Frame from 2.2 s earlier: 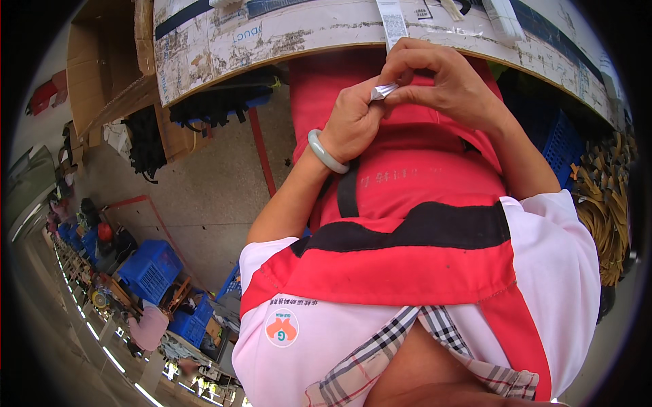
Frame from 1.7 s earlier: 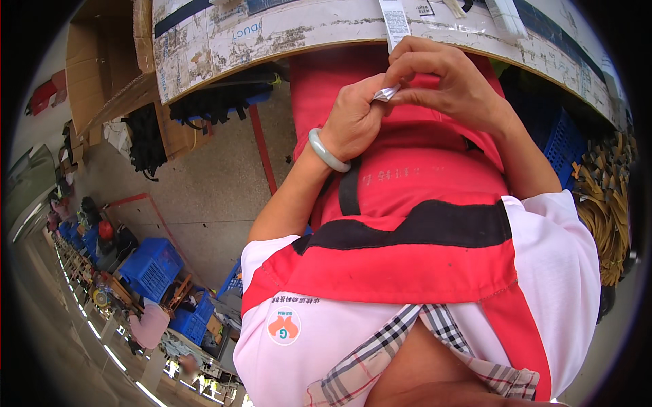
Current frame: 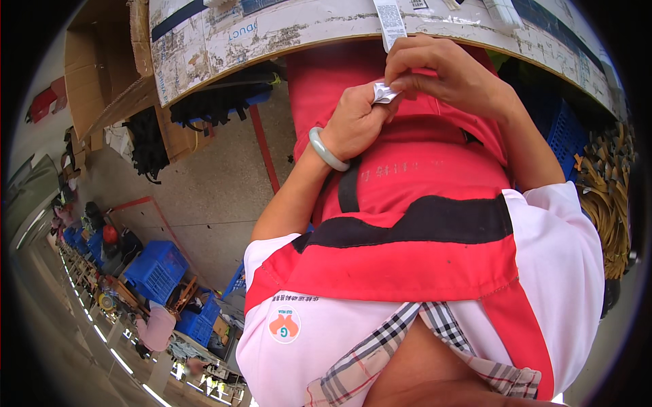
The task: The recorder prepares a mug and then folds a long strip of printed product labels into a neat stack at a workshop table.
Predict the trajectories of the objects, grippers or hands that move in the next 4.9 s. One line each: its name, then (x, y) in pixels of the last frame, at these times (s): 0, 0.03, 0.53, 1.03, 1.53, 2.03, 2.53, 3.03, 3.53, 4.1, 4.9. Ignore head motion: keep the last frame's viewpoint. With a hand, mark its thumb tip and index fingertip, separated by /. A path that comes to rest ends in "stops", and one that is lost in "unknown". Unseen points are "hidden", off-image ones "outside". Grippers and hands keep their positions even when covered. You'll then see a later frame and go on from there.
bundle of folded white labels: (383, 94) (383, 94) (383, 91) (383, 91) (377, 88) (381, 91) (380, 88) (380, 76) (382, 82) (376, 79) (334, 26)
left hand: (397, 97)/(399, 108) (399, 97)/(396, 109) (397, 98)/(408, 104) (399, 99)/(409, 105) (396, 91)/(396, 108) (397, 94)/(394, 113) (396, 90)/(408, 102) (393, 78)/(394, 101) (400, 105)/(399, 89) (392, 81)/(404, 91) (348, 20)/(367, 21)
right hand: (400, 88)/(398, 81) (401, 88)/(397, 81) (404, 89)/(400, 79) (400, 87)/(400, 78) (399, 90)/(397, 80) (393, 87)/(395, 79) (391, 77)/(391, 72) (388, 79)/(388, 68) (394, 69)/(397, 66) (388, 69)/(391, 67) (387, 1)/outside

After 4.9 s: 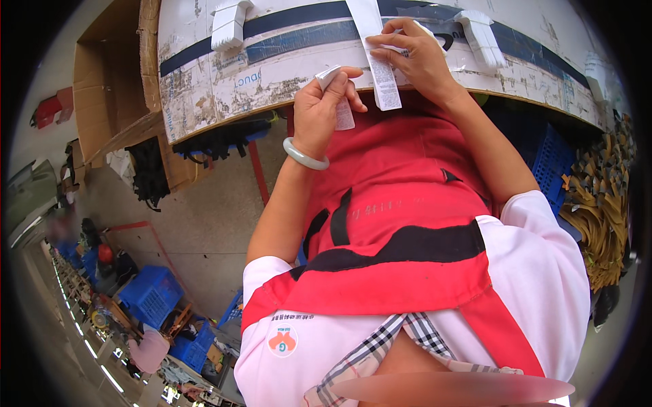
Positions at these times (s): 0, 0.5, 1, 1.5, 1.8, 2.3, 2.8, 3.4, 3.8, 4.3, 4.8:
bundle of folded white labels: (331, 81) (342, 96) (342, 115) (343, 118) (359, 134) (355, 139) (355, 140) (343, 135) (351, 141) (358, 134) (366, 147)
white printed label: (379, 63) (362, 88) (363, 104) (375, 86) (344, 112) (332, 108) (331, 113) hidden hidden hidden hidden
left hand: (343, 77)/(360, 76) (360, 93)/(360, 81) (360, 112)/(360, 96) (357, 117)/(363, 112) (357, 130)/(370, 121) (354, 138)/(368, 139) (358, 136)/(369, 143) (324, 149)/(304, 101) (374, 145)/(379, 145) (363, 140)/(377, 140) (369, 148)/(382, 150)
right hand: (379, 52)/(373, 41) (371, 89)/(366, 78) (373, 103)/(368, 95) (394, 71)/(389, 61) (364, 122)/(359, 115) (375, 137)/(365, 130) (376, 141)/(365, 135) (374, 133)/(372, 130) (364, 129)/(361, 125) (361, 150)/(348, 122) (373, 141)/(373, 136)

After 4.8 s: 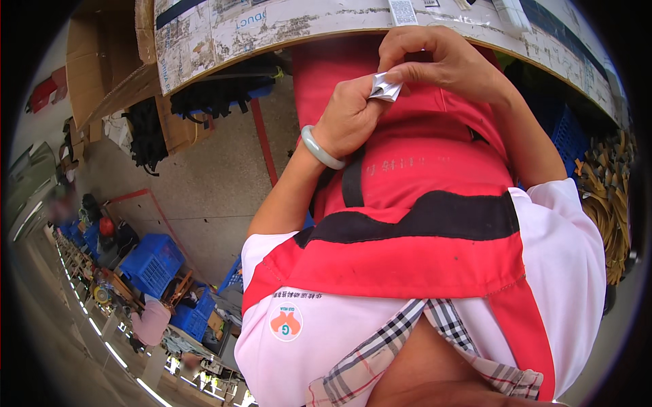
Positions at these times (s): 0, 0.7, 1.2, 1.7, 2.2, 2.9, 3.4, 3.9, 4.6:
right hand: (394, 79)/(394, 74) (403, 82)/(398, 76) (398, 80)/(395, 71) (398, 103)/(383, 73) (394, 88)/(397, 81) (389, 81)/(394, 82) (397, 74)/(399, 71) (400, 78)/(401, 73) (404, 102)/(398, 90)

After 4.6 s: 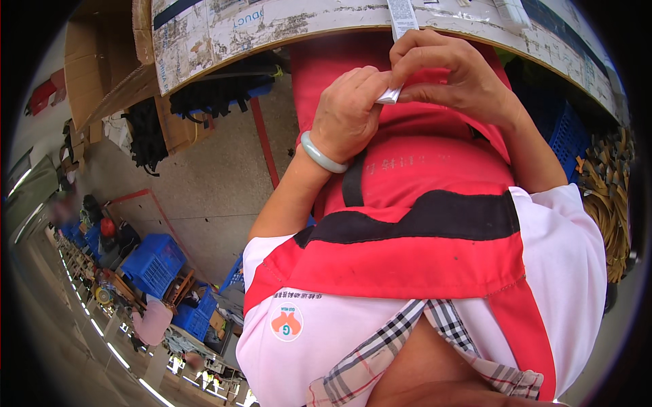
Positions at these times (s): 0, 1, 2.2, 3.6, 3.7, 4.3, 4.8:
bundle of folded white labels: (388, 96) (370, 78) (360, 25) (356, 34) (342, 28) (348, 30) (364, 54)
white printed label: hidden (396, 2) (381, 19) hidden hidden hidden hidden
white printed label: hidden hidden hidden (397, 3) (396, 4) (382, 35) (379, 81)
left hand: (381, 94)/(393, 82) (386, 82)/(402, 84) (380, 16)/outside (375, 24)/(389, 31) (367, 25)/(374, 28) (380, 29)/(374, 19) (378, 40)/(398, 58)
right hand: (404, 99)/(398, 87) outside (399, 9)/(392, 4) outside outside (394, 21)/(390, 16) (386, 39)/(382, 39)

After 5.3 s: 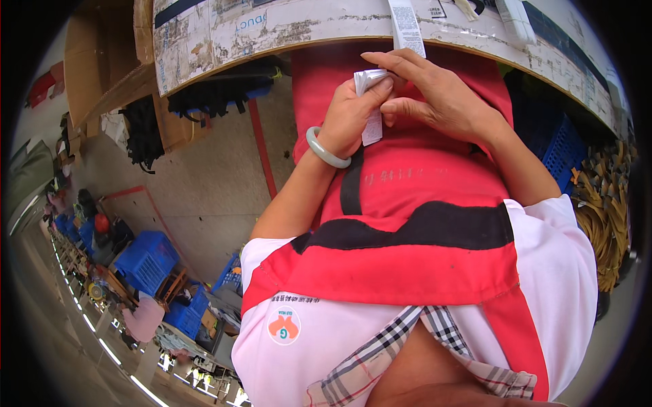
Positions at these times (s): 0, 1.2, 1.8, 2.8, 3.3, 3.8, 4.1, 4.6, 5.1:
bundle of folded white labels: (369, 85) (366, 63) (350, 43) (360, 50) (353, 38) (345, 42) (347, 43) (365, 81) (367, 92)
white printed label: hidden (400, 10) (383, 51) hidden hidden hidden hidden hidden hidden
white printed label: hidden hidden hidden (400, 13) (385, 53) (382, 54) (387, 65) (371, 109) hidden
left hand: (386, 80)/(397, 89) (391, 65)/(402, 70) (381, 41)/(377, 28) (379, 42)/(393, 51) (374, 35)/(373, 24) (374, 41)/(368, 31) (372, 41)/(373, 40) (379, 72)/(393, 84) (384, 82)/(392, 89)
right hand: (387, 105)/(371, 60) (402, 1)/outside (400, 37)/(395, 28) outside (398, 27)/(389, 19) (396, 35)/(385, 30) (395, 40)/(390, 39) (393, 64)/(385, 55) (386, 117)/(365, 71)

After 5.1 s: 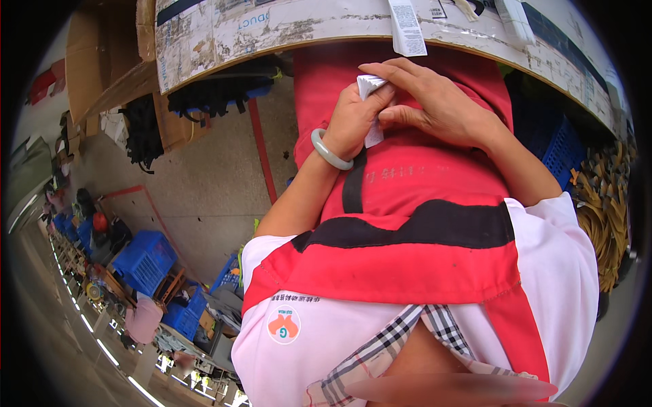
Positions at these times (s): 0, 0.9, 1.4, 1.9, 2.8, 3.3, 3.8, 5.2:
bundle of folded white labels: (369, 89) (340, 3) outside (353, 22) (360, 21) (361, 34) (373, 46) (354, 28)
white printed label: hidden (396, 2) (396, 2) outside (394, 41) (392, 47) (382, 77) hidden
left hand: (386, 79)/(394, 87) (358, 2)/(367, 4) outside (373, 21)/(381, 23) (391, 23)/(387, 18) (390, 33)/(386, 22) (386, 32)/(406, 51) (381, 28)/(383, 32)
right hand: (389, 113)/(368, 67) outside outside outside (415, 23)/(408, 20) (409, 27)/(405, 25) (401, 28)/(395, 32) (410, 36)/(403, 38)

